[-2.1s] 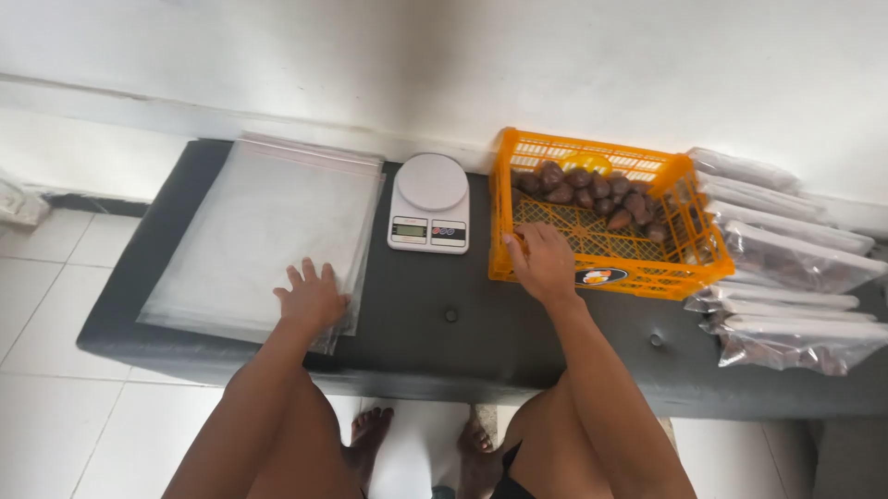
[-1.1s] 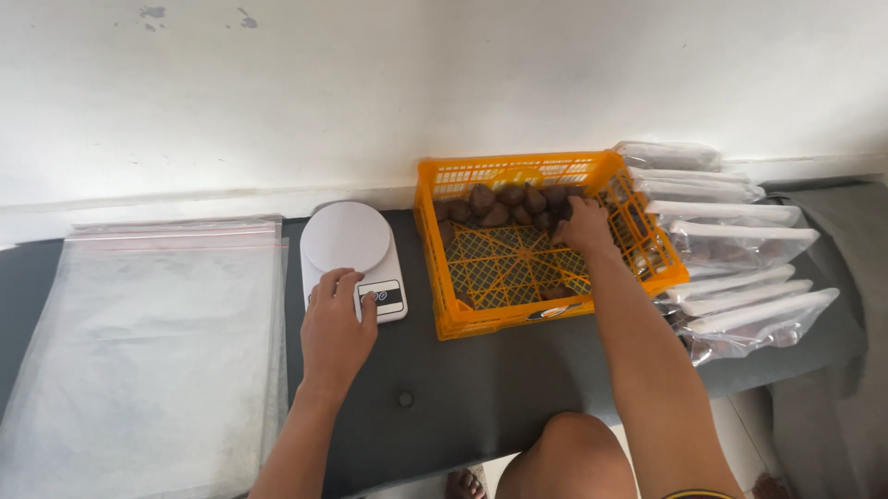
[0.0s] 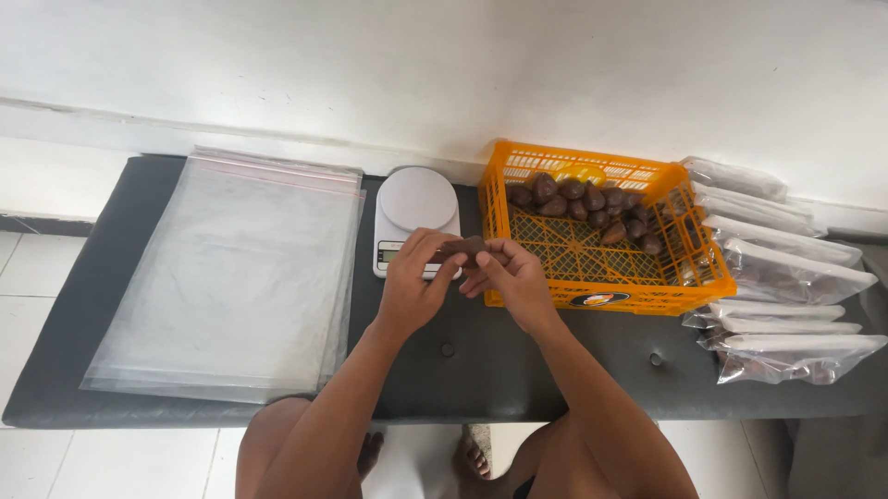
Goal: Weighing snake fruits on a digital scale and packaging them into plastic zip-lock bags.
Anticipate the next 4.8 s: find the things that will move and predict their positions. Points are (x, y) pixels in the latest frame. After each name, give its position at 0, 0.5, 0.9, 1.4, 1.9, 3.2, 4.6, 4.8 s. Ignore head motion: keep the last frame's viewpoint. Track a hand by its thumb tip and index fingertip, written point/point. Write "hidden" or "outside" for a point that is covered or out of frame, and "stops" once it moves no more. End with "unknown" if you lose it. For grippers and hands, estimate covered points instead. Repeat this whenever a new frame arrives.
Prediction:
brown snake fruit: (465, 249) (451, 225) (410, 204) stops
brown snake fruit: (613, 233) (613, 233) (613, 233) (613, 233) (613, 233) (623, 231) (394, 164) (413, 170)
left hand: (464, 255)/(462, 239) (387, 210)/(377, 204) (367, 211)/(357, 200) (370, 216)/(361, 202) (405, 228)/(408, 229) (421, 242)/(424, 238) (398, 177)/(396, 153) (415, 183)/(413, 157)
right hand: (477, 254)/(471, 251) (449, 242)/(450, 209) (411, 216)/(410, 193) (414, 213)/(421, 180) (640, 220)/(653, 211) (619, 240)/(615, 217) (517, 243)/(528, 223) (511, 246)/(519, 228)

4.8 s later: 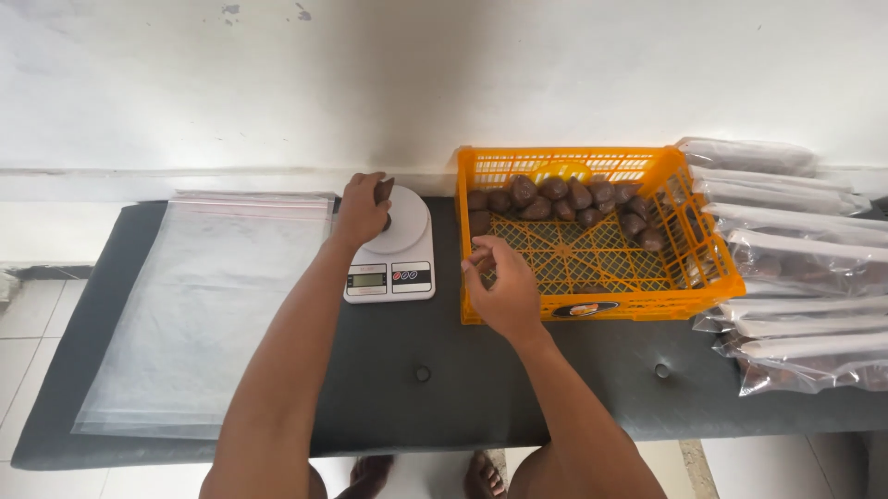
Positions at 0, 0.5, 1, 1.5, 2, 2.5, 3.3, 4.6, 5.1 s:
brown snake fruit: (479, 222) (479, 222) (479, 222) (479, 222) (479, 222) (502, 210) (459, 239) (421, 194) (406, 198)
left hand: (385, 201)/(382, 175) (373, 205)/(393, 192) (389, 235)/(384, 213) (372, 241)/(374, 214) (382, 295)/(388, 326) (375, 296)/(358, 256) (393, 281)/(395, 264) (317, 278)/(340, 251) (327, 258)/(350, 251)
right hand: (467, 263)/(474, 243) (464, 265)/(468, 250) (461, 263)/(466, 247) (462, 265)/(468, 249) (504, 242)/(490, 270) (490, 226)/(501, 208) (449, 255)/(470, 222) (422, 206)/(426, 183) (413, 206)/(417, 177)

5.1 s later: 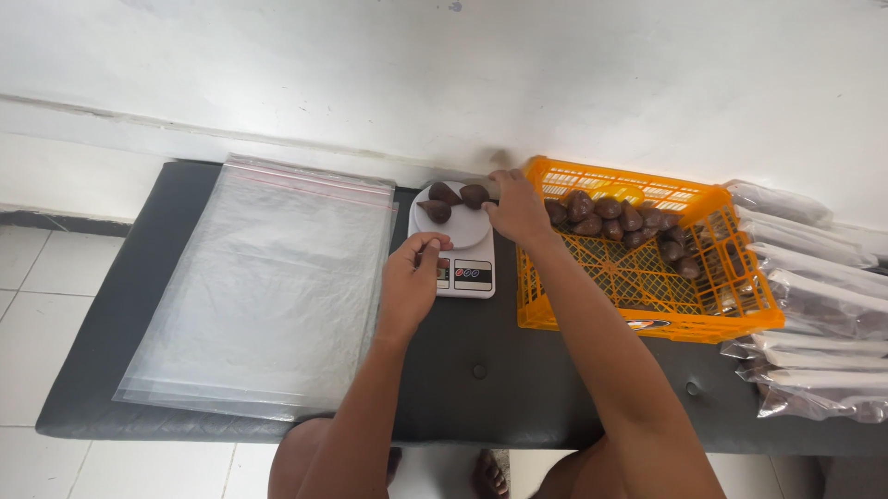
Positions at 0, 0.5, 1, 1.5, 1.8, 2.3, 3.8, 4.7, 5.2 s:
brown snake fruit: hidden hidden hidden (585, 203) (585, 248) (523, 266) (478, 225) (476, 216) (476, 216)
left hand: (429, 244)/(450, 240) (434, 255)/(423, 234) (443, 256)/(437, 239) (444, 257)/(442, 242) (482, 269)/(486, 260) (505, 286)/(502, 250) (476, 237)/(476, 207) (449, 289)/(469, 268) (437, 283)/(459, 253)
right hand: (487, 204)/(492, 176) (642, 201)/(645, 191) (531, 229)/(535, 192) (573, 216)/(598, 193) (564, 260)/(605, 239) (535, 288)/(528, 276) (581, 268)/(580, 255) (580, 264)/(574, 265) (578, 252)/(583, 243)

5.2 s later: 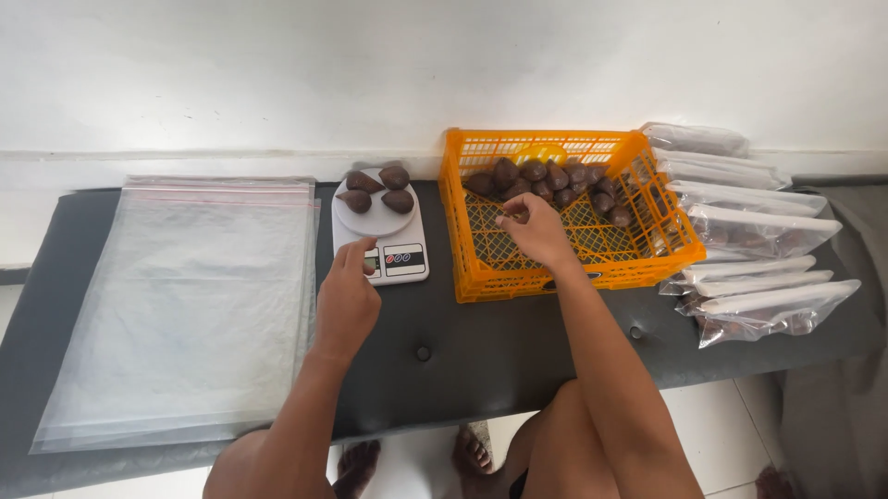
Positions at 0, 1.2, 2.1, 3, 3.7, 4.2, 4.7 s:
brown snake fruit: (505, 173) (489, 176) (409, 260) (377, 218) stops
left hand: (354, 275)/(372, 240) (365, 261)/(374, 247) (407, 261)/(396, 253) (311, 250)/(306, 237) (308, 242)/(323, 253) (326, 262)/(317, 247) (302, 288)/(282, 279)
right hand: (498, 219)/(504, 210) (497, 176)/(497, 164) (411, 279)/(417, 244) (375, 231)/(388, 221) (472, 222)/(470, 226) (566, 245)/(570, 234) (564, 246)/(555, 246)

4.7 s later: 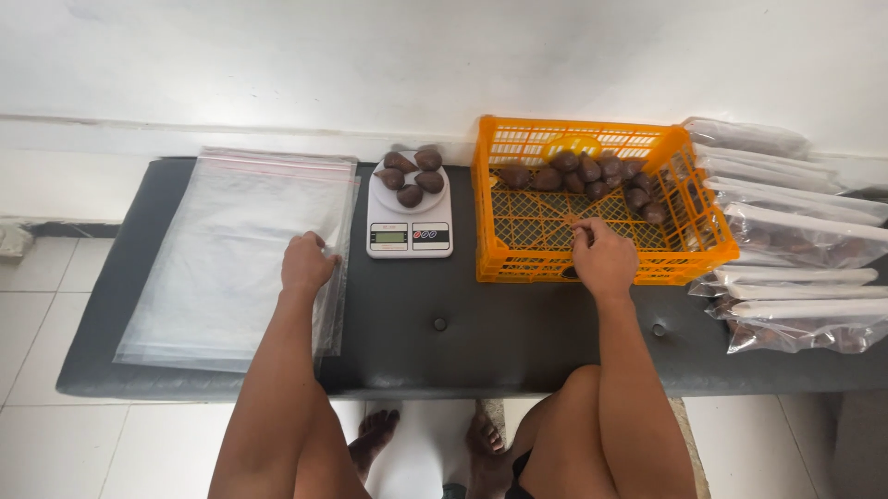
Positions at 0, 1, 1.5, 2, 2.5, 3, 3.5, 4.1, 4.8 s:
clear plastic zip-lock bag: (247, 252) (247, 257) (229, 271) (256, 339) (290, 349) (301, 354) (151, 277) (248, 270) (267, 261)
left hand: (335, 257)/(319, 247) (322, 252)/(317, 252) (265, 257)/(266, 246) (206, 355)/(250, 350) (323, 354)/(314, 318) (288, 334)/(281, 322) outside (181, 379)/(177, 377) (208, 350)/(204, 338)
right hand: (584, 234)/(575, 234) (584, 236)/(576, 236) (581, 235)/(574, 234) (413, 308)/(433, 230) (373, 325)/(405, 321) (332, 321)/(351, 320) (354, 166)/(363, 180) (393, 308)/(398, 306) (398, 294)/(401, 283)

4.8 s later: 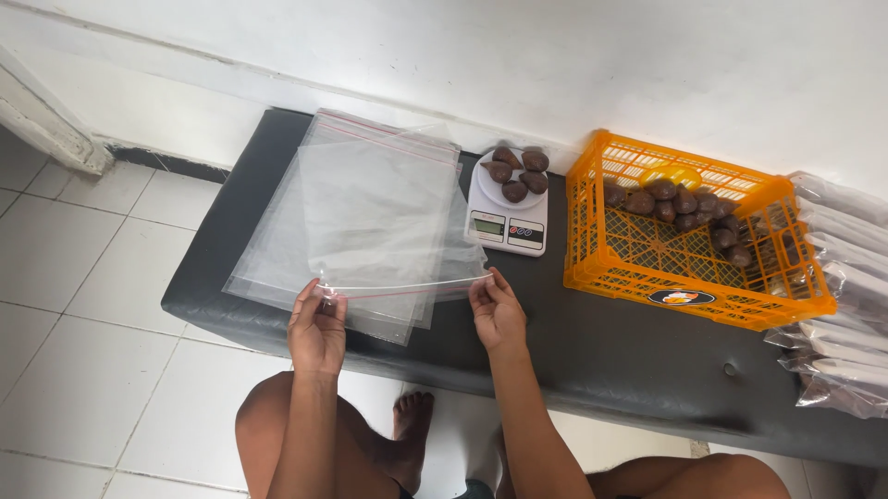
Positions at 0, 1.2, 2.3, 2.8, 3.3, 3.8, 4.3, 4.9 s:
clear plastic zip-lock bag: (388, 222) (406, 247) (430, 269) (428, 257) (429, 256) (425, 257) (430, 270) (449, 259)
left hand: (318, 294)/(315, 283) (329, 302)/(328, 277) (363, 301)/(367, 310) (373, 310)/(364, 297) (344, 304)/(340, 286) (351, 301)/(353, 295) (341, 305)/(338, 305) (367, 310)/(373, 291)
right hand: (488, 280)/(491, 271) (507, 288)/(503, 286) (501, 283)/(494, 281) (505, 302)/(509, 291) (521, 292)/(518, 285) (511, 288)/(514, 280) (524, 282)/(524, 298) (529, 297)/(532, 265)

